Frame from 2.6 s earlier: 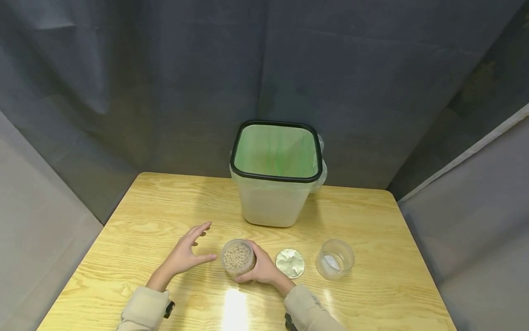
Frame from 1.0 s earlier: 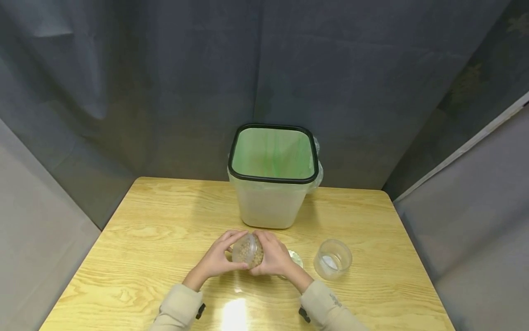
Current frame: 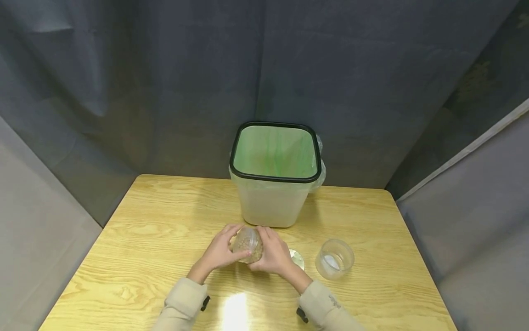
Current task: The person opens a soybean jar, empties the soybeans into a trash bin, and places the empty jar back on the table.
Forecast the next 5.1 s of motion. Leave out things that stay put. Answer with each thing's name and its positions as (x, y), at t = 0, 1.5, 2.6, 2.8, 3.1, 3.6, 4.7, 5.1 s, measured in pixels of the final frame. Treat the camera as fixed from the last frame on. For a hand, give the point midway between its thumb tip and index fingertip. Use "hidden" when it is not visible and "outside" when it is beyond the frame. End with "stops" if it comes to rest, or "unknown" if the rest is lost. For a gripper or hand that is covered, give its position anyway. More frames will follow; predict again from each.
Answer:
clear plastic jar of soybeans: (252, 246) (253, 248) (255, 250) (255, 250) (255, 251) (255, 248) (261, 246) (263, 246)
translucent round jar lid: (243, 245) (244, 246) (245, 249) (245, 249) (245, 250) (243, 246) (218, 245) (218, 249)
left hand: (257, 235) (257, 241) (257, 245) (256, 239) (258, 245) (254, 240) (231, 242) (229, 245)
right hand: (260, 243) (260, 246) (262, 248) (262, 248) (262, 248) (263, 246) (269, 245) (271, 245)

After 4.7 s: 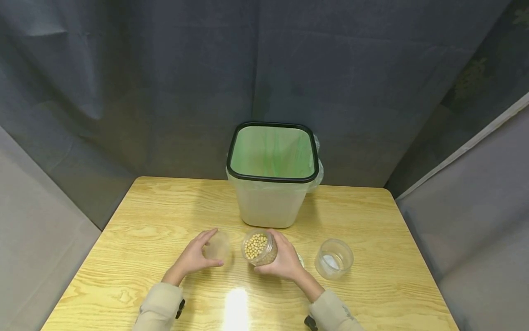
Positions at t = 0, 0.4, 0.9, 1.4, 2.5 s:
translucent round jar lid: (217, 246) (216, 251) (212, 257) stops
left hand: (229, 243) (228, 246) (227, 252) (225, 235) (225, 190)

